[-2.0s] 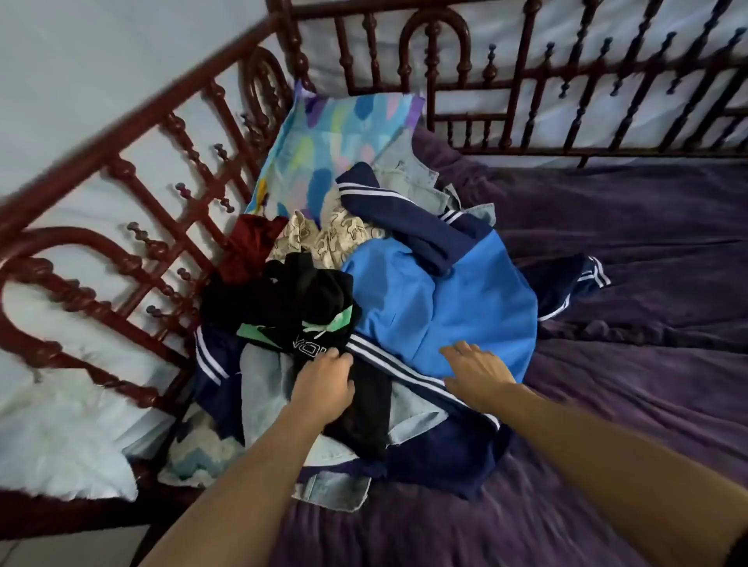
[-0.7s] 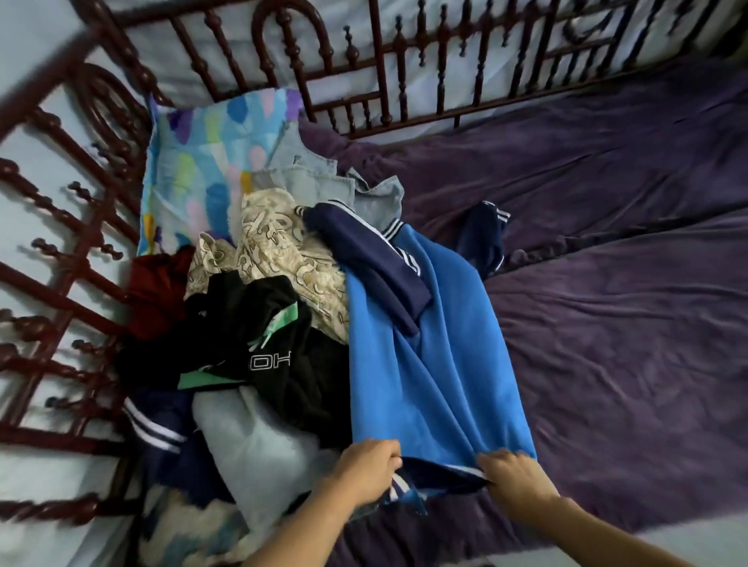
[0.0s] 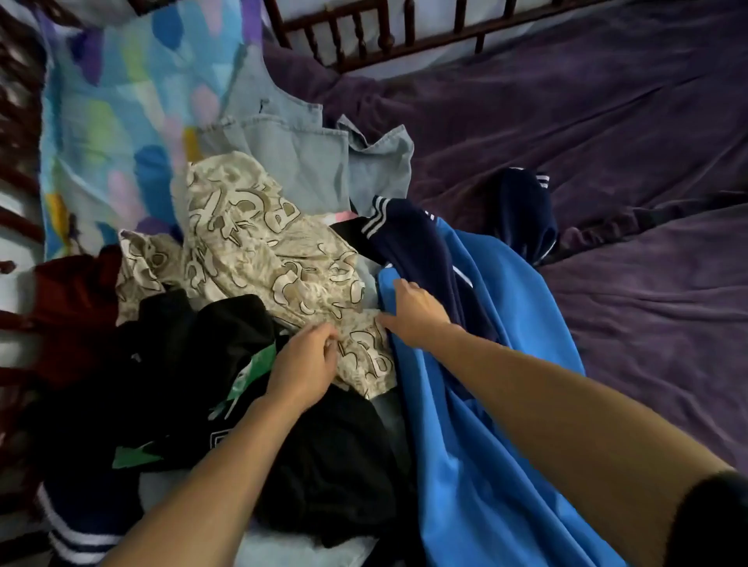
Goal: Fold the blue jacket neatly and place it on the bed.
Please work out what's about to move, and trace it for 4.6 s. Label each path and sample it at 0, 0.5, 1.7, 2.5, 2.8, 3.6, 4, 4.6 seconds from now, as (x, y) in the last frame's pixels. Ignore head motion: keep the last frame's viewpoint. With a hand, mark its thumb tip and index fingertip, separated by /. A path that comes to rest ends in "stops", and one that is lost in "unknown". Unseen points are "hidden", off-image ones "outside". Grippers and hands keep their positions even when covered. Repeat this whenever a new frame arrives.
blue jacket with navy sleeves: (491, 386) (555, 417) (586, 428) outside outside hidden hidden outside
left hand: (334, 341)/(339, 338) (421, 307)/(425, 303) (538, 329)/(500, 316) unknown
right hand: (381, 316)/(396, 293) (690, 418)/(686, 406) (614, 362)/(623, 360) outside unknown

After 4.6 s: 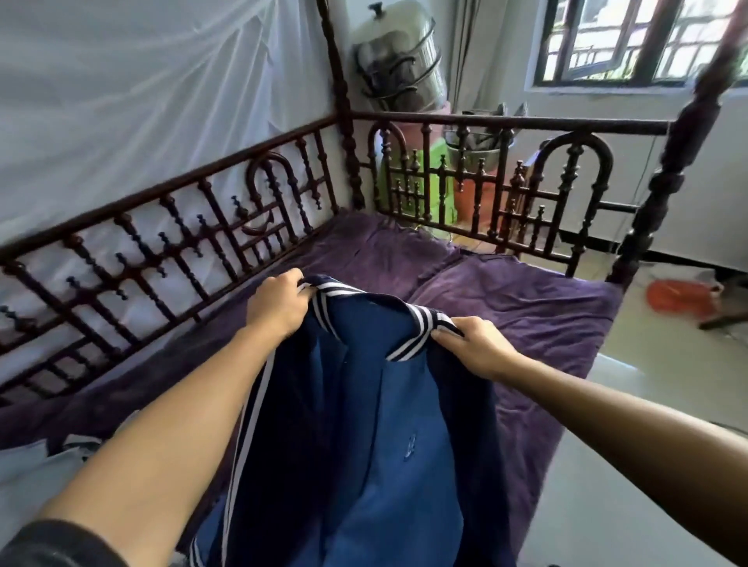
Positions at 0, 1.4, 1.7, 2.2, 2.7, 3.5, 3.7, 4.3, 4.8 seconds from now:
blue jacket with navy sleeves: (362, 468) (513, 326) (504, 332) (491, 351) (475, 330) (478, 348) (481, 347) (483, 344) (481, 353)
left hand: (310, 284)/(300, 288) (484, 266)/(486, 267) (458, 313)/(453, 314) (415, 389)/(406, 386) (366, 293)/(363, 289) (414, 404)/(395, 407) (410, 393)/(403, 389) (439, 391)/(434, 391) (578, 412)/(559, 403)
right hand: (432, 331)/(448, 348) (558, 284)/(563, 291) (528, 279)/(520, 272) (463, 320)/(453, 319) (439, 258)/(437, 259) (488, 299)/(489, 301) (515, 305)/(514, 305) (529, 301)/(525, 292) (577, 323)/(583, 324)

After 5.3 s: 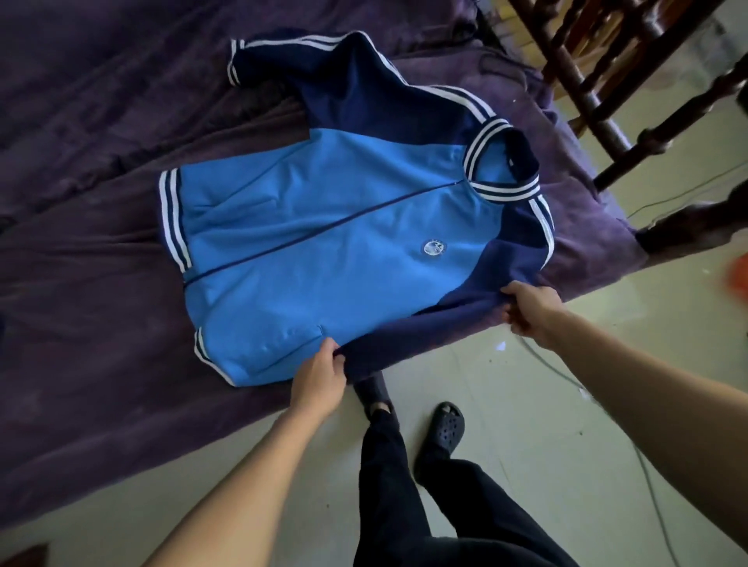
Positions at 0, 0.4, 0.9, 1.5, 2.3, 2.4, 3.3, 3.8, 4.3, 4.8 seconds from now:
blue jacket with navy sleeves: (339, 234) (333, 230) (333, 223) (330, 197) (337, 177) (340, 187) (328, 139) (345, 152) (340, 155) (342, 164)
left hand: (338, 353)/(337, 354) (291, 237)/(289, 240) (295, 312)/(293, 296) (233, 105)/(229, 75) (266, 69)/(254, 52) (268, 102)/(260, 94) (167, 156)/(169, 152) (262, 69)/(252, 81) (215, 50)/(201, 62) (273, 74)/(274, 61)
right hand: (502, 293)/(508, 296) (478, 193)/(465, 193) (433, 241)/(435, 194) (446, 191)/(462, 197) (396, 104)/(402, 85) (404, 97)/(408, 81) (431, 43)/(443, 44) (402, 65)/(424, 76) (402, 76)/(418, 74) (388, 91)/(403, 83)

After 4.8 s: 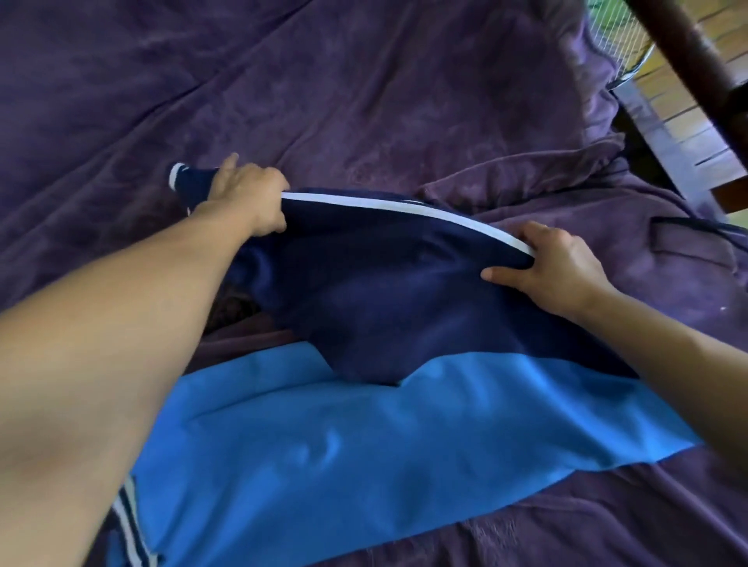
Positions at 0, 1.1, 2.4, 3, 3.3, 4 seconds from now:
blue jacket with navy sleeves: (403, 392) (407, 471) (325, 519) (385, 457) (301, 546) (216, 566)
left hand: (280, 223)/(282, 197) (388, 532)/(426, 489) (409, 526)/(377, 468) (391, 476)/(383, 429) (222, 514)/(226, 478) outside/(149, 517)
right hand: (482, 271)/(504, 249) (591, 447)/(602, 398) (517, 438)/(513, 413) (515, 427)/(535, 406) (387, 529)/(457, 516) (300, 514)/(286, 477)

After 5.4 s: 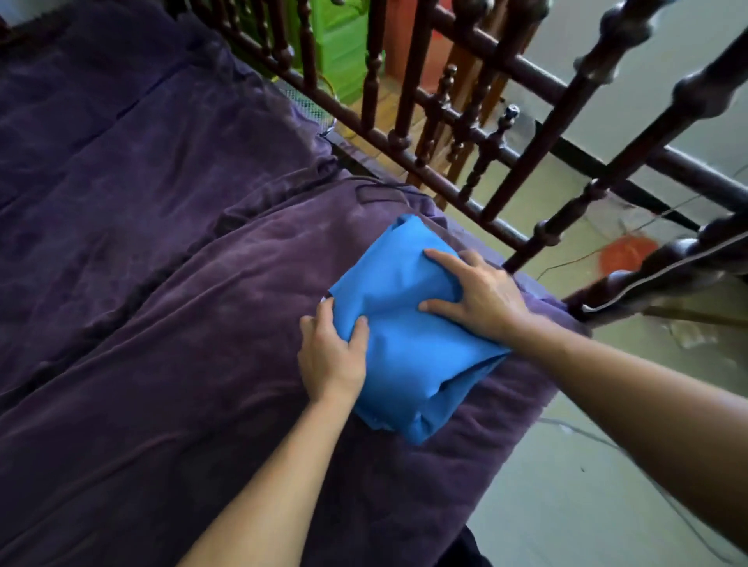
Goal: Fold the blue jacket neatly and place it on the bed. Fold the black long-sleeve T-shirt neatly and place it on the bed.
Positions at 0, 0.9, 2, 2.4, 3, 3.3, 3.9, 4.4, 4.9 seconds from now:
blue jacket with navy sleeves: (409, 327) (447, 304) hidden hidden hidden hidden hidden hidden hidden
left hand: (361, 316)/(331, 297) (459, 343)/(433, 305) unknown
right hand: (418, 302)/(428, 244) (470, 306)/(461, 270) unknown

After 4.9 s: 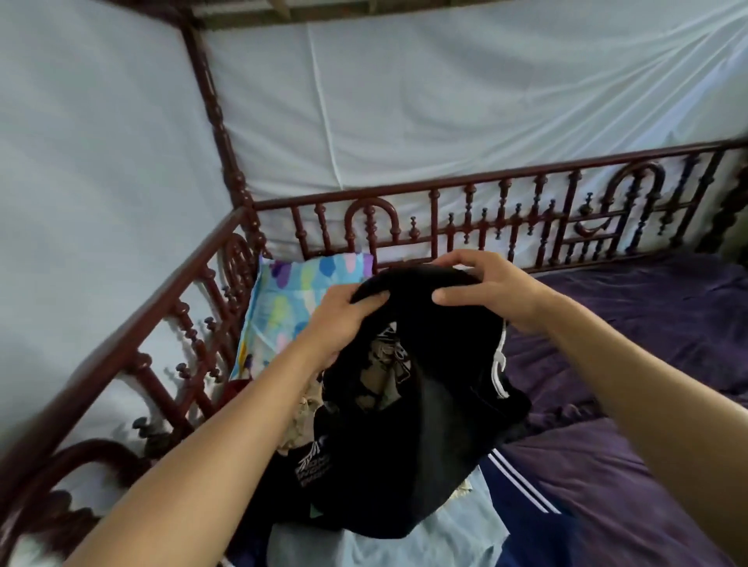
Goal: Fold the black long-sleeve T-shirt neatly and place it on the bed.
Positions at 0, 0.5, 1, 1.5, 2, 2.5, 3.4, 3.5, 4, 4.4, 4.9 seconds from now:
black long-sleeve printed T-shirt: (403, 403) (357, 400) (453, 366) (588, 372) outside outside outside outside outside outside outside
left hand: (389, 297)/(395, 300) (280, 318)/(300, 276) (352, 235)/(353, 232) (493, 129)/(473, 149) (581, 324)/(596, 328) outside outside outside outside (680, 446)/(650, 439) (630, 357)/(608, 353)
right hand: (430, 299)/(428, 278) (455, 299)/(437, 299) (561, 185)/(569, 198) outside outside outside outside outside outside outside outside

